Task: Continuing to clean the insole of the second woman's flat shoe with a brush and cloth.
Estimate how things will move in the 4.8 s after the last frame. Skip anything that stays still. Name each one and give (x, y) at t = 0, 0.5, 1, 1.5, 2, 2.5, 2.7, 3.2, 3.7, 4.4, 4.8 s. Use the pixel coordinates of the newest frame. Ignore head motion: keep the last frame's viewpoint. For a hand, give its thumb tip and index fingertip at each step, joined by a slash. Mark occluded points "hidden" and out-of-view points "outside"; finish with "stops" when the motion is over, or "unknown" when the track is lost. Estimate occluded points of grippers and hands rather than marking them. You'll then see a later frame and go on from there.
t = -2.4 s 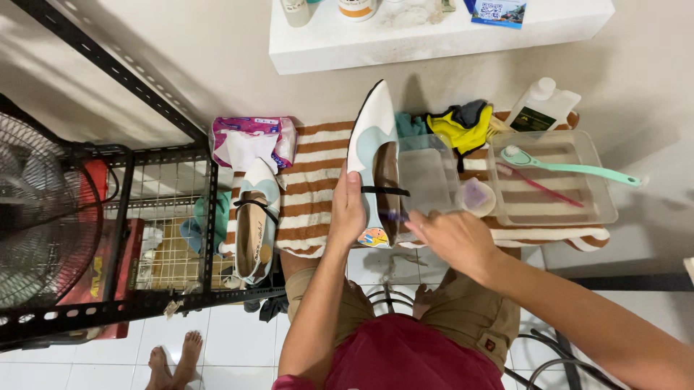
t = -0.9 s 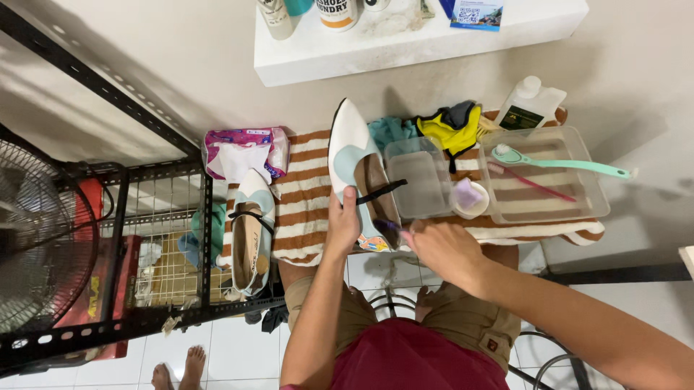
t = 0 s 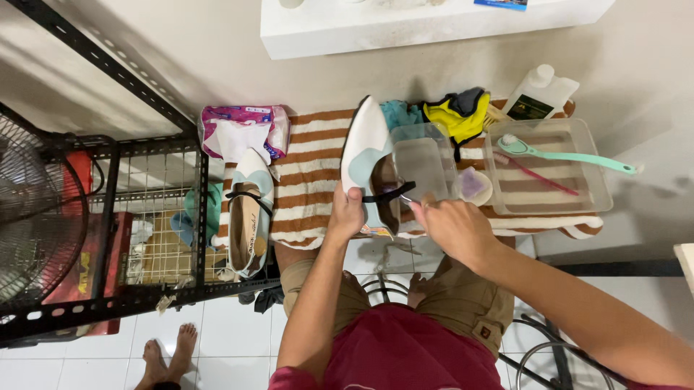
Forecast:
white and light blue flat shoe: (371, 173) (364, 188) (354, 198) (361, 179) (370, 176) (371, 180) (364, 180) (364, 181) (358, 174) (363, 171) (366, 165)
purple toothbrush: (418, 205) (412, 218) (406, 223) (411, 220) (408, 217) (407, 219) (405, 210) (406, 211) (411, 207) (444, 193) (438, 208)
left hand: (357, 191)/(373, 178) (344, 219)/(365, 179) (328, 238)/(346, 188) (340, 216)/(359, 175) (346, 204)/(371, 178) (344, 214)/(367, 165) (341, 212)/(366, 182) (340, 214)/(367, 186) (334, 203)/(361, 195) (338, 192)/(368, 185) (339, 177)/(365, 185)
right hand: (414, 217)/(436, 225) (409, 224)/(428, 247) (412, 230)/(421, 253) (409, 232)/(426, 238) (403, 232)/(419, 241) (404, 229)/(422, 248) (403, 219)/(427, 236) (407, 213)/(429, 236) (417, 222)/(430, 229) (421, 209)/(428, 203) (417, 231)/(428, 224)

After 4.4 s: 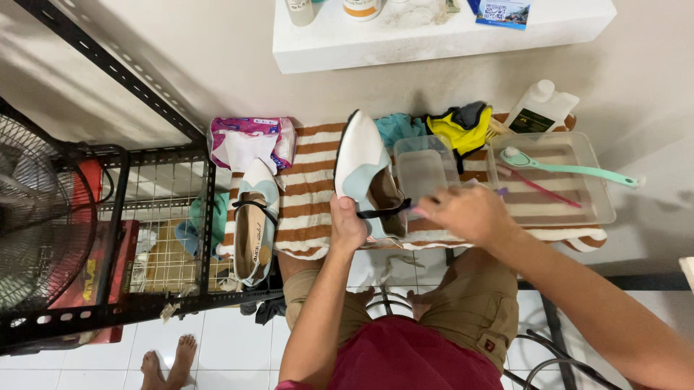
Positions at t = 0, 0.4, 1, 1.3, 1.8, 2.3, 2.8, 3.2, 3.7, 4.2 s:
white and light blue flat shoe: (368, 179) (371, 173) (378, 177) (379, 174) (376, 168) (371, 160) (368, 172) (376, 178) (370, 192) (349, 198)
purple toothbrush: (447, 203) (441, 218) (450, 201) (447, 197) (433, 214) (431, 211) (429, 215) (429, 212) (425, 230) (437, 194)
left hand: (344, 199)/(372, 193) (345, 185)/(369, 193) (351, 182)/(375, 193) (358, 175)/(379, 184) (350, 181)/(367, 202) (349, 164)/(368, 173) (344, 169)/(358, 173) (344, 194)/(379, 192) (337, 225)/(373, 216) (326, 234)/(359, 216)
right hand: (424, 218)/(432, 212) (421, 240)/(432, 233) (425, 221)/(440, 209) (420, 222)/(442, 210) (410, 237)/(436, 233) (404, 235)/(427, 228) (404, 240)/(423, 226) (410, 230)/(439, 248) (418, 243)/(444, 261) (427, 211)/(436, 222)

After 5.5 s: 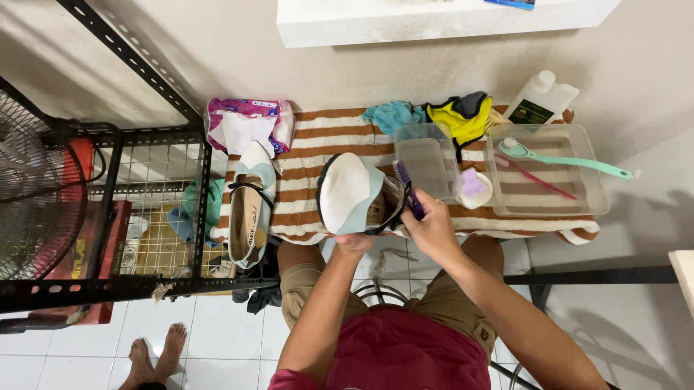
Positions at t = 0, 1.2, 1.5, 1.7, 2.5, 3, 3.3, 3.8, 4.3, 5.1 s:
white and light blue flat shoe: (360, 197) (348, 192) (335, 200) (353, 233) (358, 252) (358, 240) (355, 234) (364, 246) (368, 259) (371, 253)
purple toothbrush: (412, 198) (416, 208) (431, 181) (430, 165) (442, 167) (418, 182) (419, 182) (418, 201) (416, 213) (423, 216)
left hand: (317, 227)/(334, 199) (306, 226)/(319, 193) (302, 206)/(319, 171) (336, 202)/(351, 172) (362, 195)/(401, 198) (368, 196)/(400, 206) (363, 191)/(402, 204) (375, 191)/(377, 202) (378, 189)/(382, 186) (369, 195)/(379, 174)
right hand: (400, 217)/(396, 216) (405, 212)/(403, 216) (416, 191)/(416, 186) (412, 180)/(411, 176) (445, 174)/(452, 182) (423, 191)/(415, 192) (424, 194)/(421, 191) (428, 213)/(439, 217) (423, 225)/(420, 233) (427, 219)/(415, 224)

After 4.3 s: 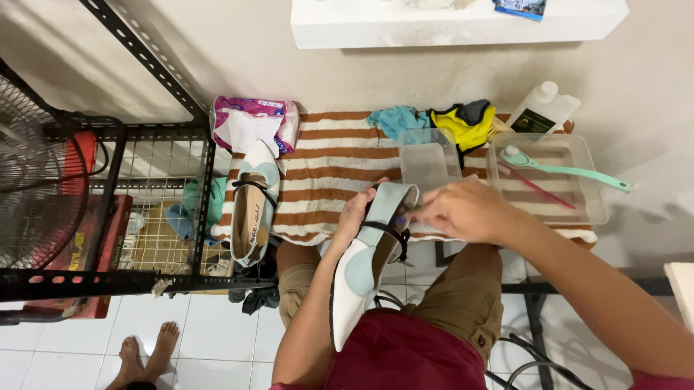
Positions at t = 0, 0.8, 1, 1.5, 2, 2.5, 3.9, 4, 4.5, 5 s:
white and light blue flat shoe: (370, 258) (374, 252) (372, 255) (366, 254) (368, 257) (342, 229) (377, 235) stops
purple toothbrush: (421, 213) (427, 217) (424, 218) (421, 218) (423, 217) (457, 160) (423, 199) (419, 199) (415, 205) (421, 200)
left hand: (382, 189)/(386, 186) (373, 194)/(384, 175) (374, 196)/(384, 178) (365, 193)/(376, 176) (372, 197)/(384, 179) (329, 173)/(377, 178) (377, 189)/(394, 200) (387, 188)/(410, 204) (380, 182)/(411, 199) (381, 182)/(411, 208)
right hand: (427, 225)/(423, 234) (431, 220)/(419, 224) (428, 224)/(414, 230) (427, 223)/(412, 230) (429, 224)/(417, 235) (456, 173)/(457, 173) (420, 216)/(418, 216) (415, 213)/(413, 212) (416, 217)/(414, 217) (419, 208)/(421, 209)

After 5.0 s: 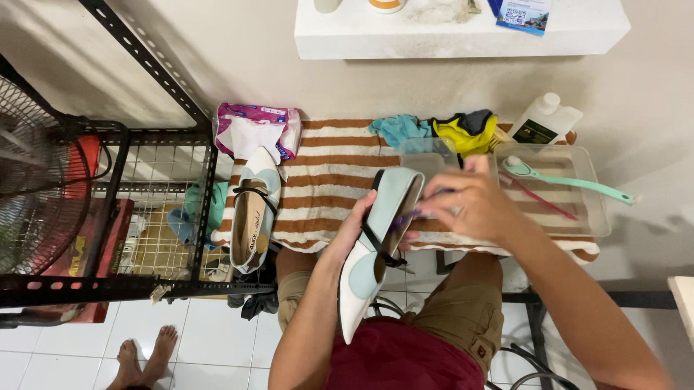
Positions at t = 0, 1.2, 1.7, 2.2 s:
purple toothbrush: (421, 209) (421, 226) stops
left hand: (380, 191)/(411, 217) (379, 193)/(385, 206) stops
right hand: (419, 218)/(421, 218) (415, 247)/(412, 247) (414, 250)/(412, 250) (419, 235)/(415, 237)

